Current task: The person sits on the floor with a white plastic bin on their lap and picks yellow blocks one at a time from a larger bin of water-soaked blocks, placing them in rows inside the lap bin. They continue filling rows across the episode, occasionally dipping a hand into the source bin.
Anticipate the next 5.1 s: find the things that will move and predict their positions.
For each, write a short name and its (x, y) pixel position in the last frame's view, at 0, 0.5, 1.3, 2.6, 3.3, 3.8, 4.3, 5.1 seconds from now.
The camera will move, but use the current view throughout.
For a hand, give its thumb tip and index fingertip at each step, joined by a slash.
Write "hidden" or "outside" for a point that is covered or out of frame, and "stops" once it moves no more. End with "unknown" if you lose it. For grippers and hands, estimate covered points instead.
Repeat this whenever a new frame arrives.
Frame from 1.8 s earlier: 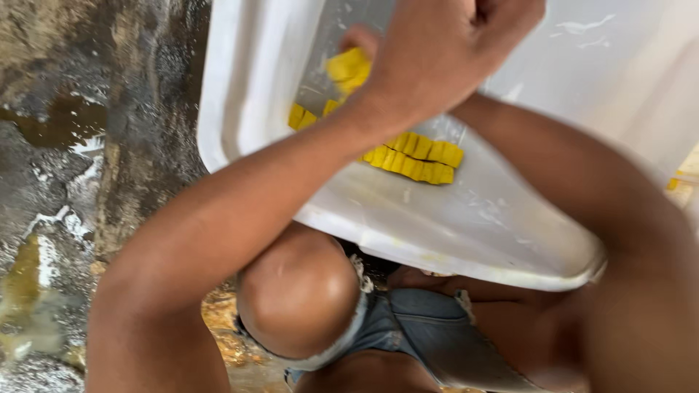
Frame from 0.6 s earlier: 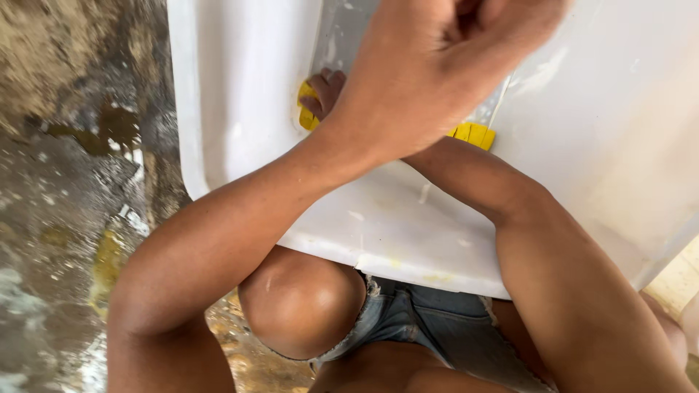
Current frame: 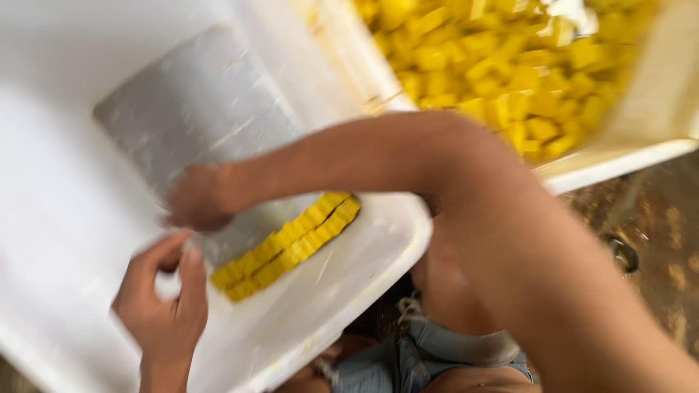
bunch of yellow blocks: hidden hidden outside outside (323, 19) outside outside (281, 194)
left hand: (195, 246)/(183, 235) (205, 237)/(199, 228) (217, 241)/(208, 229) (212, 241)/(200, 229) (211, 241)/(198, 229) (215, 241)/(201, 229) (215, 242)/(201, 227) (207, 252)/(183, 233)
right hand: (206, 227)/(183, 216) outside outside outside (335, 55)/outside unknown

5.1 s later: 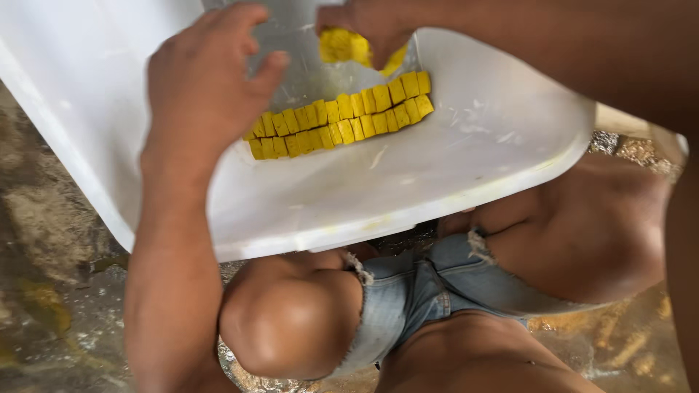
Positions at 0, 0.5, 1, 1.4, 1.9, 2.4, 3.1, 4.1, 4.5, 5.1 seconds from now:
bunch of yellow blocks: (358, 48) (375, 65) (389, 64) (391, 63) (382, 67) (389, 64) (401, 59) stops
left hand: (280, 59)/(260, 17) (320, 71)/(293, 41) (352, 39)/(355, 19) (391, 87)/(374, 58) (392, 76)/(377, 38) (383, 75)/(380, 55) (367, 44)/(363, 9) (411, 106)/(422, 49) (402, 105)/(415, 48) (397, 107)/(408, 51)
right hand: (376, 71)/(318, 34) (381, 71)/(367, 75) (384, 84)/(371, 41) (414, 77)/(401, 55) (384, 72)/(385, 48) outside outside outside outside outside

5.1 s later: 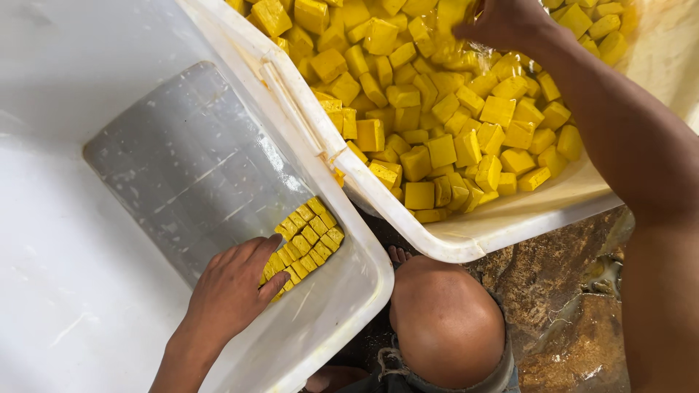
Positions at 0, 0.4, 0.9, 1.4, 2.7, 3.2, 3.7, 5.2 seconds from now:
bunch of yellow blocks: (459, 15) (425, 18) (417, 20) (362, 28) (310, 30) hidden hidden (265, 250)
left hand: (282, 277)/(276, 235) (278, 277)/(272, 234) (277, 276)/(271, 233) (277, 277)/(271, 234) (265, 275)/(254, 234) (228, 272)/(214, 234) (166, 285)/(168, 264) (190, 282)/(172, 252)
right hand: (456, 33)/(468, 9) (423, 43)/(434, 3) (410, 48)/(420, 1) (370, 56)/(363, 24) (315, 64)/outside unknown

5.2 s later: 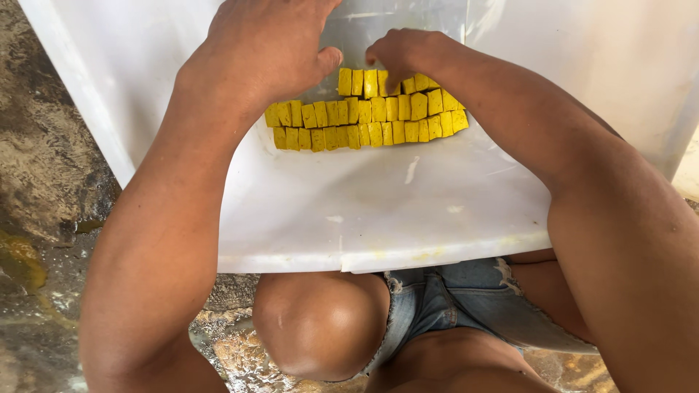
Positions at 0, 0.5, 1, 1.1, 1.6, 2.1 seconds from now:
bunch of yellow blocks: (368, 83) (368, 82) (355, 85) (354, 86) (366, 80) (366, 80)
left hand: (333, 58)/outside (335, 59)/(327, 3) (332, 63)/(331, 2) (329, 61)/(325, 3) (299, 64)/(292, 12) (290, 68)/(280, 14)
right hand: (385, 103)/(369, 65) (375, 95)/(368, 54) (337, 96)/(341, 72) (339, 96)/(342, 72) (335, 5)/outside outside

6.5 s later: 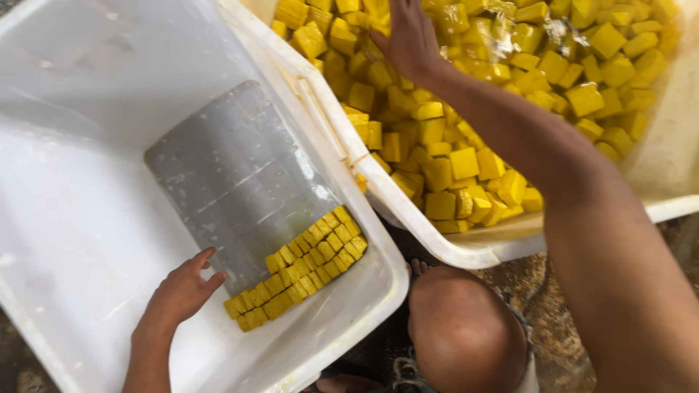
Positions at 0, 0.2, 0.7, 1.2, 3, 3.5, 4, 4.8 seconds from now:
bunch of yellow blocks: hidden (374, 18) (386, 12) (379, 13) hidden (254, 286) (256, 288) (231, 294)
left hand: (224, 274)/(210, 250) (222, 271)/(209, 245) (232, 259)/(217, 230) (235, 259)/(221, 229) unknown

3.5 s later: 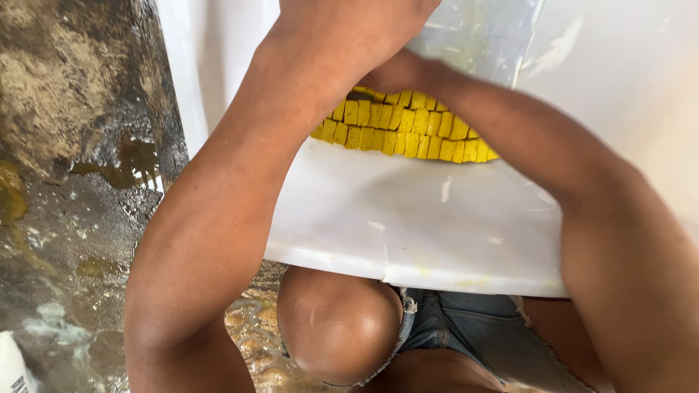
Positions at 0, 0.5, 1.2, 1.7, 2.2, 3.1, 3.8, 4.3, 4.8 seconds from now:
bunch of yellow blocks: (366, 93) (362, 96) (327, 76) (352, 78) stops
right hand: (338, 87)/(332, 65) (333, 80)/(332, 45) (312, 69)/(323, 51) outside outside outside outside outside outside

